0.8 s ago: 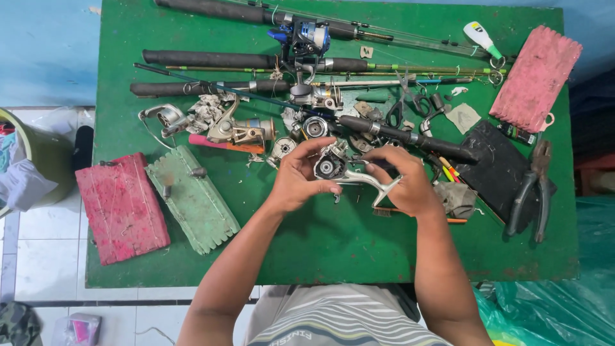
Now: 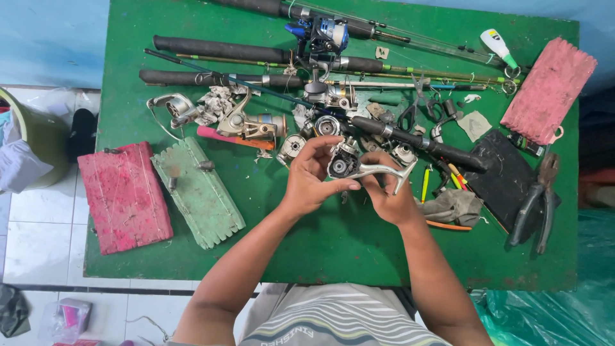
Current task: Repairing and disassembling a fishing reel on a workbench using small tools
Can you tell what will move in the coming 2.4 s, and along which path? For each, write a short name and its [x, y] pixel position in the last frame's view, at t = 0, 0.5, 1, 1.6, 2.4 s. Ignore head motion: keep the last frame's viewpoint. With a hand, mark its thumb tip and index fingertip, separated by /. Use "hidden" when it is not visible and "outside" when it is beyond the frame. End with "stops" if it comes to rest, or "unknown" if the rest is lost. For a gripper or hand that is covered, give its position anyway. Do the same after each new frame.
open silver fishing reel body: [353, 165] [351, 163] [353, 166] [350, 164] [343, 142]
left hand: [356, 185]/[338, 138] [355, 181]/[334, 138] [359, 185]/[340, 141] [356, 183]/[336, 137] [342, 165]/[325, 120]
right hand: [364, 171]/[360, 164] [356, 174]/[354, 167] [349, 175]/[354, 163] [357, 170]/[356, 166] [397, 162]/[400, 151]

